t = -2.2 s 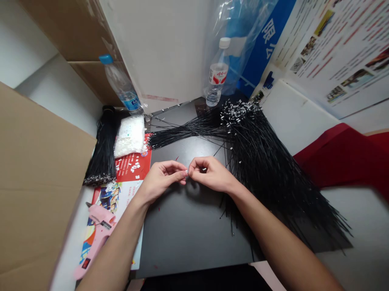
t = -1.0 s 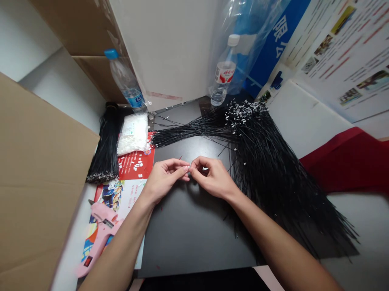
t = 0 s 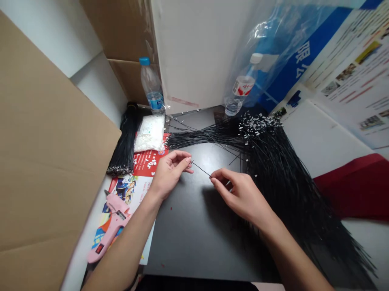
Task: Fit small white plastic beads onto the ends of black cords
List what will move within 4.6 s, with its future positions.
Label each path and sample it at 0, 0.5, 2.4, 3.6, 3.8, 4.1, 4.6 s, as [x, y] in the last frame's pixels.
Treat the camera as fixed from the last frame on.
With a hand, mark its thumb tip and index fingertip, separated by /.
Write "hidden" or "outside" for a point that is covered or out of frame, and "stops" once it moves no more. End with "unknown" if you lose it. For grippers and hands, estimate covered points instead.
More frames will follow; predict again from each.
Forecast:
small white plastic bead: hidden hidden [177, 159] [195, 163] [196, 164] stops
left hand: [194, 160]/[192, 157] [149, 164]/[155, 163] [181, 159]/[179, 157] [199, 163]/[198, 163] stops
right hand: [214, 179]/[212, 183] [245, 130]/[254, 131] [251, 105]/[226, 119] [201, 167]/[198, 168] [201, 167]/[199, 169] [202, 167]/[199, 168] [202, 169]/[198, 172]

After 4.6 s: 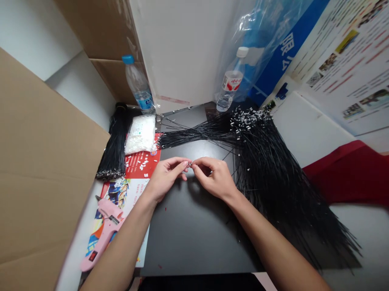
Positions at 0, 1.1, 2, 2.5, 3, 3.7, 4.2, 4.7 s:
left hand: [191, 163]/[191, 162] [193, 170]/[195, 171] [193, 169]/[196, 169] [194, 167]/[193, 167] [192, 167]/[193, 165] [194, 168]/[194, 167] [194, 166]/[193, 162] [193, 168]/[193, 167]
right hand: [193, 167]/[190, 170] [193, 174]/[194, 182] [196, 171]/[196, 177] [192, 168]/[194, 174] [194, 168]/[193, 170] [193, 169]/[192, 172] stops

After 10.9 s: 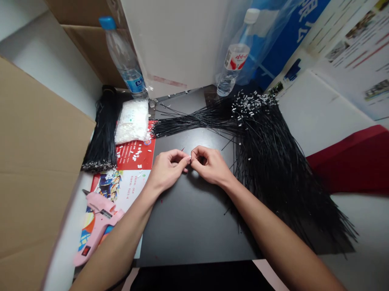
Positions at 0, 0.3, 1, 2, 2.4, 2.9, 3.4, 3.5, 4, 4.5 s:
thin black cord: [191, 158] [191, 158] [191, 156] [284, 119] hidden hidden hidden hidden hidden hidden
thin black cord: hidden hidden hidden hidden hidden hidden [164, 137] [164, 135] hidden [192, 154]
small white plastic bead: hidden hidden hidden hidden hidden hidden hidden hidden [169, 149] [178, 148]
left hand: [192, 158]/[190, 162] [192, 158]/[190, 161] [191, 155]/[188, 159] [153, 142]/[160, 141] [142, 152]/[151, 149] [147, 148]/[151, 148] [151, 147]/[155, 147] [152, 146]/[156, 147] [172, 148]/[170, 148] [178, 148]/[177, 147]
right hand: [192, 162]/[192, 163] [190, 162]/[192, 163] [191, 160]/[190, 158] [275, 115]/[276, 123] [200, 130]/[199, 127] [168, 135]/[166, 134] [167, 133]/[169, 138] [167, 131]/[169, 135] unknown

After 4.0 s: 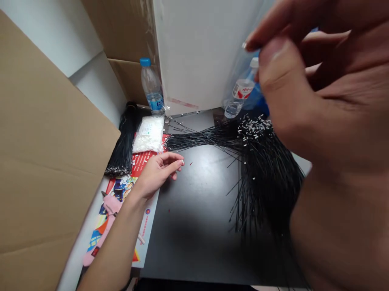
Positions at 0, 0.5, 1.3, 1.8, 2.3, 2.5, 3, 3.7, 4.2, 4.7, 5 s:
thin black cord: [248, 46] [201, 169] [199, 170] [207, 135] [198, 165] [198, 166] [197, 168] [198, 169] [196, 171] stops
small white plastic bead: [183, 162] [190, 163] [196, 168] [192, 163] [193, 165] [195, 165] [195, 167] [196, 169] [195, 171] [195, 173] [196, 174]
left hand: [186, 162]/[183, 162] [192, 163]/[190, 161] [200, 168]/[198, 164] [195, 163]/[192, 162] [196, 165]/[193, 163] [197, 167]/[195, 164] [198, 167]/[196, 166] [198, 170]/[196, 169] [199, 171]/[197, 170] [199, 174]/[198, 172] [200, 175]/[199, 174]
right hand: [257, 58]/[235, 68] [203, 171]/[200, 174] [201, 172]/[198, 175] [209, 138]/[203, 142] [199, 167]/[194, 168] [198, 168]/[195, 169] [200, 169]/[196, 172] [198, 171]/[197, 175] [196, 173]/[199, 177] [198, 175]/[198, 178] [199, 175]/[198, 179]

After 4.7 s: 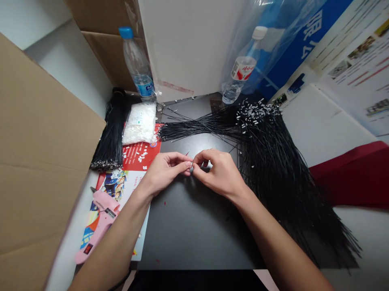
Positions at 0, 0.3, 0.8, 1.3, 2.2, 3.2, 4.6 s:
left hand: [196, 164]/[195, 163] [197, 165]/[196, 164] [197, 167]/[195, 167] [198, 168]/[196, 166] [199, 163]/[195, 161] [195, 159]/[190, 158] [148, 170]/[144, 171]
right hand: [194, 165]/[194, 168] [196, 166]/[195, 170] [195, 167]/[195, 172] [197, 168]/[196, 172] [195, 164]/[195, 168] [193, 162]/[191, 165] [199, 142]/[196, 141]

